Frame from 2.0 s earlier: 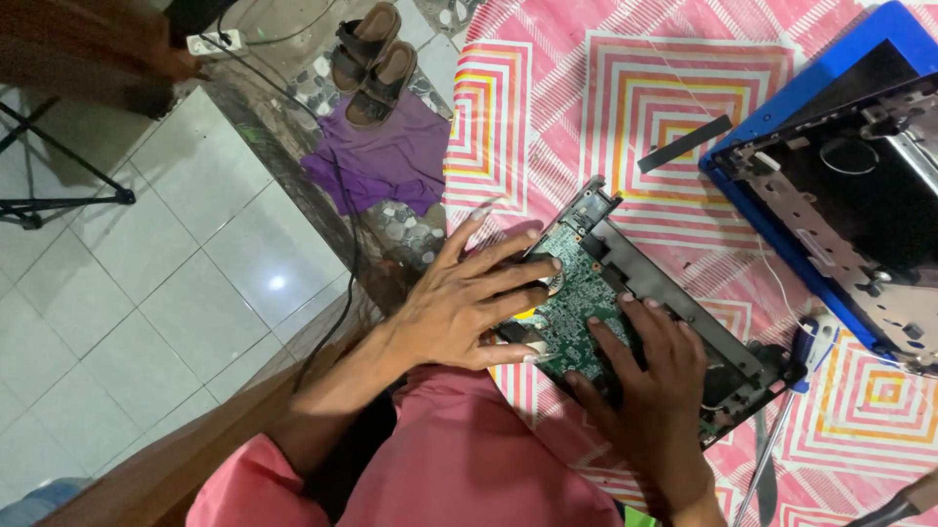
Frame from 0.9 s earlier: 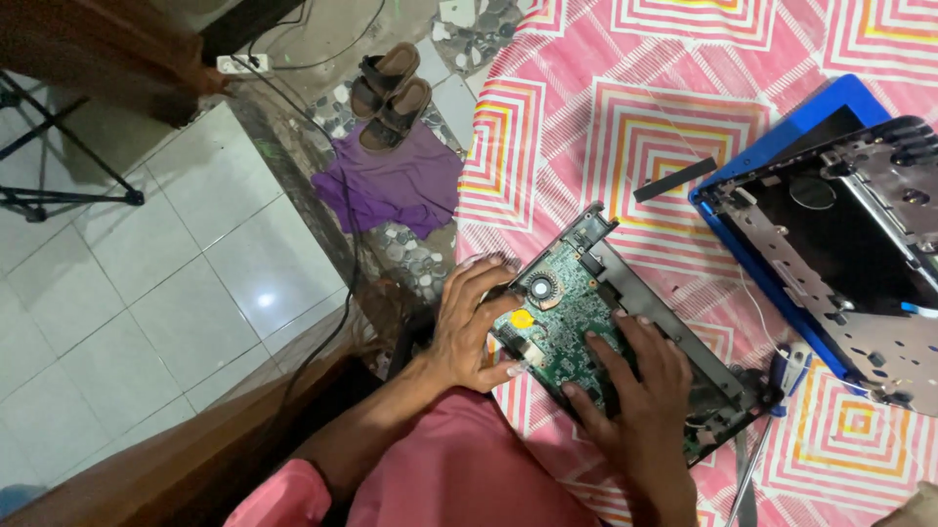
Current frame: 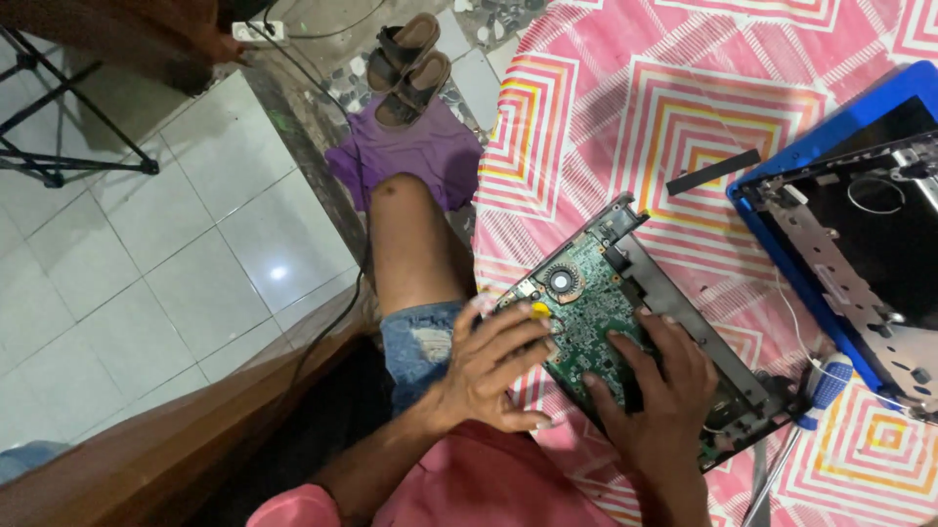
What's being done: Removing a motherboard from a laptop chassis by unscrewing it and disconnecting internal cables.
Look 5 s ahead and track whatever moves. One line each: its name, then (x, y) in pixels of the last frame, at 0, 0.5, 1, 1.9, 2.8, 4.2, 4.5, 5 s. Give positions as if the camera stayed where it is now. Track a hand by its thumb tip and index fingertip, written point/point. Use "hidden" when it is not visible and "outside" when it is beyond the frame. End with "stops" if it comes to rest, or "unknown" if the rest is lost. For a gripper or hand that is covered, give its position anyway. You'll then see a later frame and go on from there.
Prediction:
laptop chassis with green motherboard: (639, 334) (627, 331) (628, 338) (613, 337) (597, 337) (605, 341) (620, 338) (621, 331)
thin white antenna wire: (793, 315) (793, 315) (793, 315) (793, 315) (793, 315) (906, 475) (878, 447) (771, 414)
left hand: (552, 420)/(555, 345) (559, 408)/(573, 360) (552, 378)/(575, 357) (545, 383)/(560, 350) (541, 383)/(560, 352) (545, 380)/(561, 355) (557, 382)/(572, 350) (558, 389)/(575, 350)
right hand: (585, 375)/(615, 336) (597, 366)/(617, 333) (611, 355)/(629, 327) (623, 346)/(641, 319) (802, 398)/(874, 368) outside (891, 468)/(849, 462) (723, 412)/(723, 397)

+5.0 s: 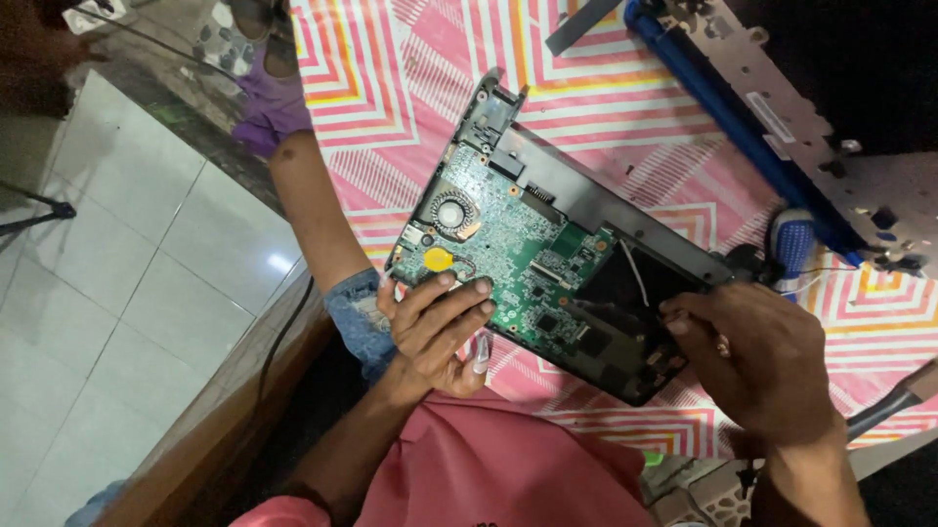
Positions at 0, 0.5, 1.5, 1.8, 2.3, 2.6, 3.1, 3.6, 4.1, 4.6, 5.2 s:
laptop chassis with green motherboard: (560, 256) (554, 256) (538, 254) (543, 256) (547, 259) stops
thin white antenna wire: (740, 310) (696, 267) (655, 269) (659, 273) (666, 273) (668, 270) (667, 269) (668, 266) (668, 265) (671, 267) (665, 279)
left hand: (482, 357)/(496, 305) (491, 353)/(497, 310) (488, 353)/(492, 310) (490, 354)/(496, 311) (495, 342)/(499, 309) (496, 345)/(499, 310) (502, 354)/(503, 308) stops
right hand: (676, 329)/(673, 311) (678, 282)/(674, 252) (658, 283)/(651, 260) (663, 290)/(655, 271) (668, 293)/(657, 271) (670, 292)/(658, 272) (672, 291)/(659, 270) (673, 290)/(662, 270) (671, 290)/(662, 269) (674, 292)/(666, 271) (671, 308)/(673, 286)

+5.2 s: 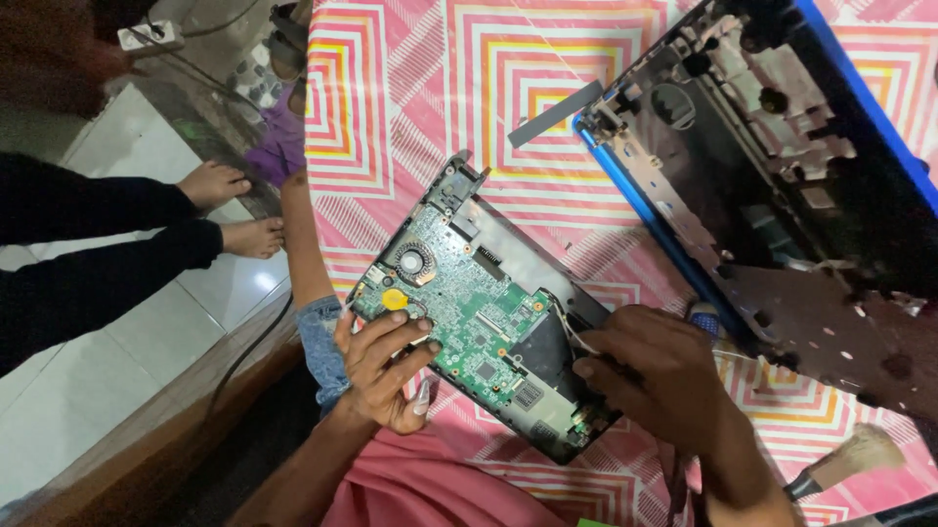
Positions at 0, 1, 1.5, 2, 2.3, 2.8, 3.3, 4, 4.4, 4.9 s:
thin white antenna wire: (579, 341) (585, 333) (598, 331) (598, 332) (599, 332) (601, 331) (603, 326) (606, 320) (621, 324) (636, 318)
left hand: (426, 396)/(441, 346) (484, 306)/(465, 232) (481, 296)/(461, 246) (483, 294)/(464, 233) (495, 328)/(493, 256) (508, 336)/(488, 256) (500, 327)/(487, 257) (512, 335)/(483, 249) (525, 336)/(490, 253) (532, 336)/(495, 266)
right hand: (580, 367)/(583, 348) (584, 363)/(581, 337) (592, 358)/(592, 332) (591, 360)/(590, 335) (591, 360)/(590, 335) (591, 355)/(588, 331) (595, 356)/(592, 321) (600, 352)/(599, 322) (604, 347)/(599, 325) (604, 329)/(601, 320)

